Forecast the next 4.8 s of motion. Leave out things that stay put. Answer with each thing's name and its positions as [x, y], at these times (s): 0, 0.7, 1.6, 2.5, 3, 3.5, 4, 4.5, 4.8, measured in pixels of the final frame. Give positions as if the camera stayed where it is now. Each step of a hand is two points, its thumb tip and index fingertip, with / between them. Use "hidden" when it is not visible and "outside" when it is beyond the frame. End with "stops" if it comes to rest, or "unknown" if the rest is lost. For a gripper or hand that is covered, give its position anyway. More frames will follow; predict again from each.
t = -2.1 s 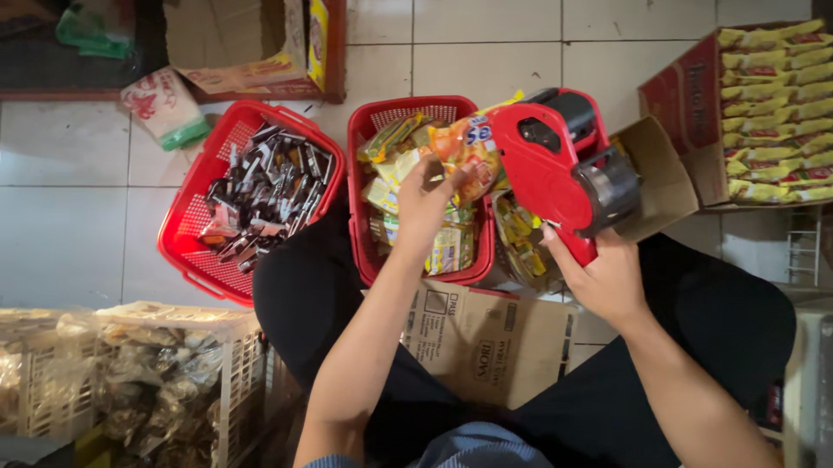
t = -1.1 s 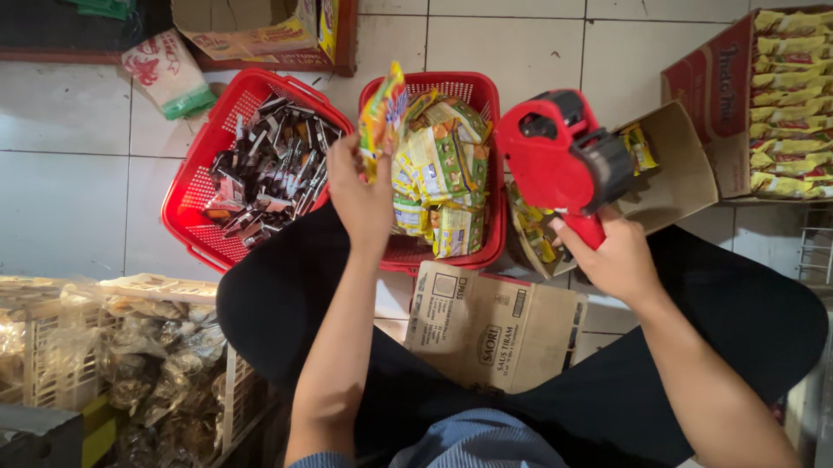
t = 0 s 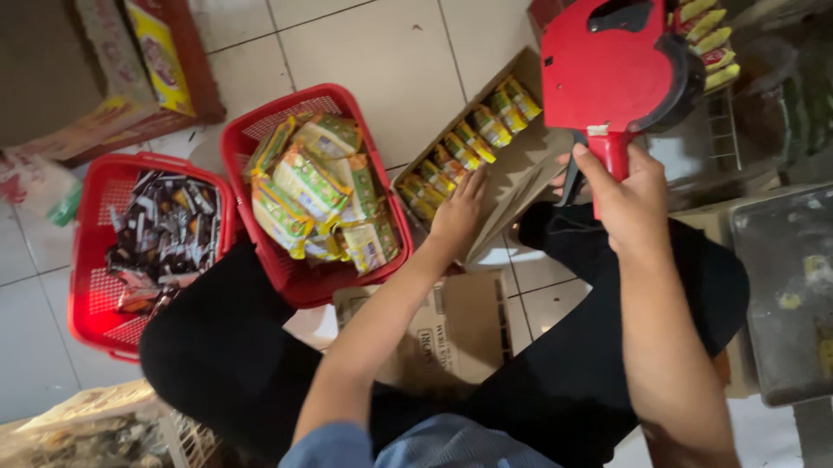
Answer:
red price label gun: [612, 72] [638, 61] [445, 114] [425, 69] [435, 65] [436, 75] [356, 167] [352, 190] [391, 142]
yellow Mie Sedaap noodle packet: [474, 144] [482, 143] [398, 165] [374, 172] [382, 176] [349, 158] [310, 164] [258, 153] [256, 160]
left hand: [473, 215]/[485, 175] [486, 185]/[496, 155] [341, 236]/[350, 214] [310, 195]/[313, 165] [322, 201]/[325, 176] [303, 198]/[301, 176] [280, 193]/[279, 183] [219, 200]/[215, 189] [254, 206]/[219, 192]
right hand: [577, 148]/[575, 140] [603, 144]/[600, 138] [456, 165]/[451, 168] [416, 200]/[415, 140] [421, 182]/[430, 148] [425, 167]/[430, 158] [364, 245]/[363, 230] [379, 252]/[386, 230] [403, 215]/[414, 200]

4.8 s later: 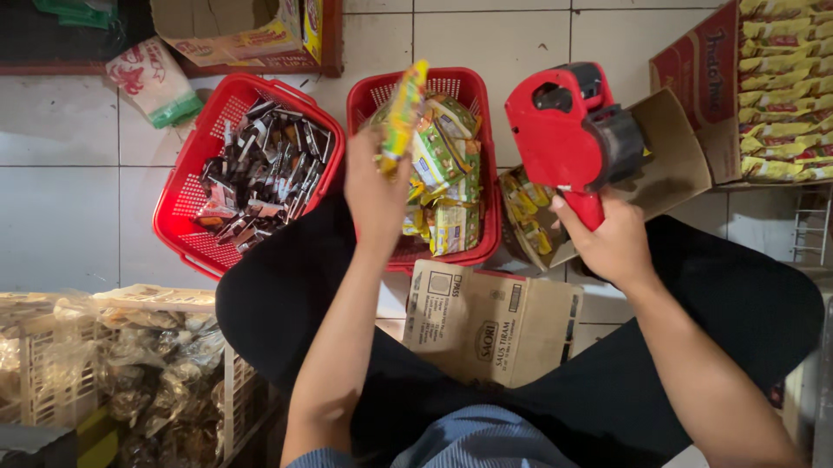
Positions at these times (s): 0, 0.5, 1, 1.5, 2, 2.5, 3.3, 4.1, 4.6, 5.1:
red price label gun: [569, 133] [614, 117] [783, 122] outside [802, 112] [650, 116] [672, 74] [693, 74] [572, 153] [528, 166]
yellow Mie Sedaap noodle packet: [402, 117] [427, 147] stops
yellow Mie Sedaap noodle packet: hidden hidden [586, 166] [565, 167] [624, 164] [548, 140] [559, 166] [514, 146] [480, 118] [454, 118]
left hand: [410, 155]/[386, 132] [474, 199]/[462, 155] [571, 239]/[588, 207] [567, 208]/[577, 189] [609, 214]/[637, 175] [513, 186]/[518, 159] [497, 152]/[495, 128] [495, 155]/[489, 139] [472, 137]/[465, 123] [445, 141]/[444, 126]
right hand: [556, 203]/[565, 194] [592, 187]/[591, 188] [723, 186]/[714, 180] [783, 190]/[769, 183] [743, 171]/[733, 167] [627, 167]/[610, 169] [601, 180]/[612, 145] [635, 161]/[629, 154] [554, 220]/[556, 217] [529, 223]/[529, 212]

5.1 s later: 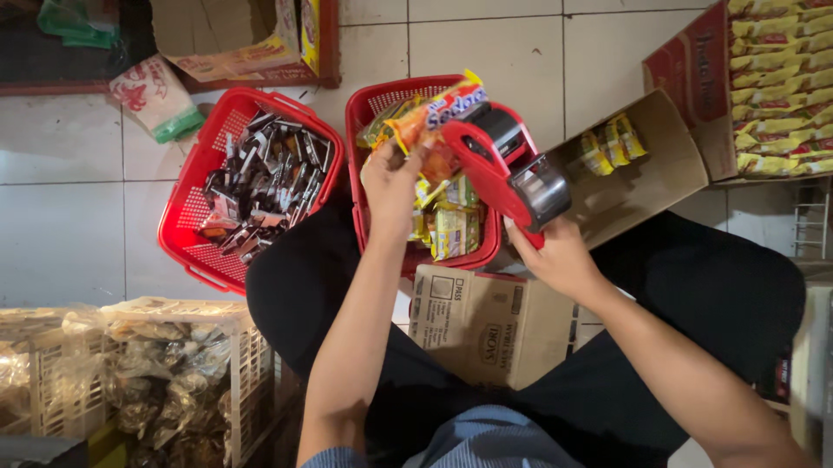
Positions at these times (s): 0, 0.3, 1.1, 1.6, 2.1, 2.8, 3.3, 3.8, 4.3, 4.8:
red price label gun: [505, 169] [517, 165] [525, 134] [535, 132] [502, 138] [486, 145] [551, 126] [762, 117] [797, 112] [781, 114]
yellow Mie Sedaap noodle packet: [415, 153] [415, 153] [415, 153] [415, 153] [369, 174] [378, 173] stops
yellow Mie Sedaap noodle packet: [436, 124] [382, 112] [421, 144] [420, 141] [418, 139] [424, 131] stops
yellow Mie Sedaap noodle packet: hidden hidden hidden hidden hidden hidden hidden [575, 171] [560, 168] [604, 183]
left hand: [424, 146]/[423, 132] [369, 148]/[355, 131] [415, 205]/[422, 174] [431, 187]/[455, 143] [394, 209]/[400, 176] [403, 238]/[391, 197] [435, 203]/[449, 157] [542, 234]/[577, 199] [572, 216]/[578, 190] [579, 235]/[600, 211]
right hand: [508, 225]/[508, 214] [523, 224]/[528, 209] [520, 196]/[523, 194] [527, 195]/[530, 199] [501, 197]/[501, 199] [492, 204]/[491, 201] [546, 185]/[544, 184] [728, 170]/[711, 167] [765, 168]/[740, 163] [746, 168]/[724, 166]

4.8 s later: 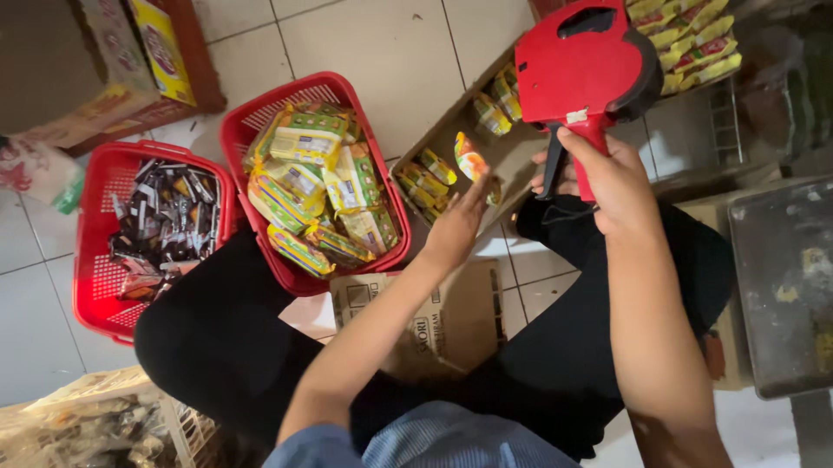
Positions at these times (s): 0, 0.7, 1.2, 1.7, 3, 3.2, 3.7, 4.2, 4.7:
red price label gun: [582, 68] [455, 93] [453, 89] [425, 74] [401, 116] [399, 114] [362, 141] [409, 76] [396, 91]
yellow Mie Sedaap noodle packet: [474, 164] [337, 161] [397, 144] [366, 189] [287, 155] [283, 155] [266, 160] [308, 174] [275, 163]
left hand: [470, 220]/[483, 190] [346, 226]/[346, 176] [304, 214]/[318, 191] [303, 181]/[318, 170] [263, 186]/[260, 160] [257, 188]/[253, 161] [266, 187]/[258, 174] [301, 201]/[284, 184] [267, 194]/[248, 183]
right hand: [565, 132]/[553, 131] [456, 150]/[453, 150] [440, 137]/[433, 131] [410, 180]/[411, 143] [406, 198]/[406, 183] [402, 195]/[403, 185] [377, 222]/[375, 218] [372, 188]/[381, 168] [394, 177]/[412, 160]

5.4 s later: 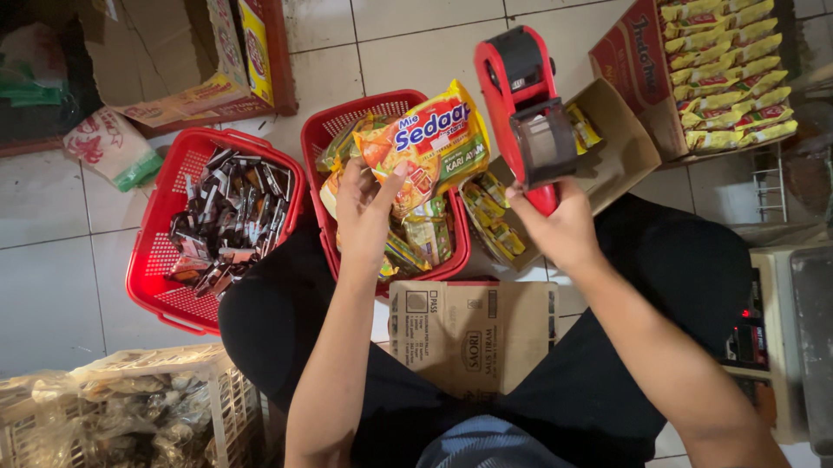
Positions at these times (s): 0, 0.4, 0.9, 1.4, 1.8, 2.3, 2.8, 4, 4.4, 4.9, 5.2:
red price label gun: [523, 110] [623, 86] [620, 93] [628, 95] [637, 94] [627, 96] [631, 98] [642, 99] stops
yellow Mie Sedaap noodle packet: [426, 147] [470, 155] [486, 157] [480, 149] [481, 148] [485, 152] [493, 161] [508, 159] stops
left hand: [401, 171]/[390, 154] [455, 190]/[433, 173] [475, 192]/[450, 177] [474, 190]/[448, 175] [475, 190]/[450, 176] [477, 194]/[453, 177] [482, 202]/[461, 183] [501, 210]/[480, 189] [503, 214]/[483, 187] [505, 216]/[485, 187] [502, 205]/[476, 186]
right hand: [509, 191]/[520, 181] [526, 181]/[537, 153] [531, 187]/[535, 159] [538, 181]/[540, 157] [542, 179]/[546, 153] [537, 184]/[541, 158] [541, 188]/[546, 160] [537, 179]/[561, 152] stops

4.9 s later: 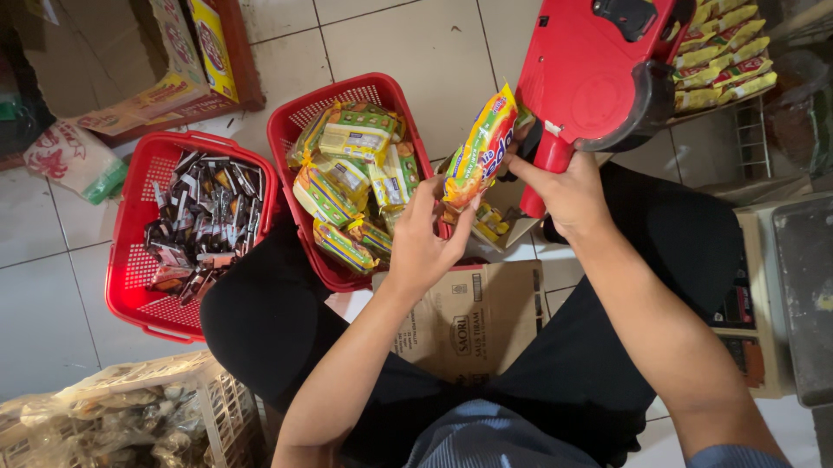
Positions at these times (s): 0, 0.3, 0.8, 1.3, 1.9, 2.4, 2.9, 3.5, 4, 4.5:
red price label gun: [601, 72] [604, 71] [596, 74] [592, 75] [595, 77] [570, 79] [536, 53] [533, 40] [518, 72] [479, 102]
yellow Mie Sedaap noodle packet: [480, 149] [476, 145] [470, 144] [466, 144] [464, 142] [420, 131] [363, 131] [366, 138] [371, 167] [360, 190]
left hand: [474, 205]/[451, 178] [470, 195]/[443, 177] [464, 189]/[436, 178] [462, 187]/[436, 175] [456, 185]/[430, 178] [419, 169]/[394, 164] [361, 169]/[337, 161] [362, 176]/[341, 165] [360, 185]/[342, 176] [356, 206]/[321, 187]
right hand: [509, 163]/[527, 133] [509, 161]/[528, 134] [503, 164]/[521, 135] [499, 169]/[519, 138] [499, 164]/[520, 137] [489, 170]/[504, 142] [477, 131]/[491, 112] [475, 123]/[487, 101] [483, 175]/[481, 151] [468, 208]/[462, 180]

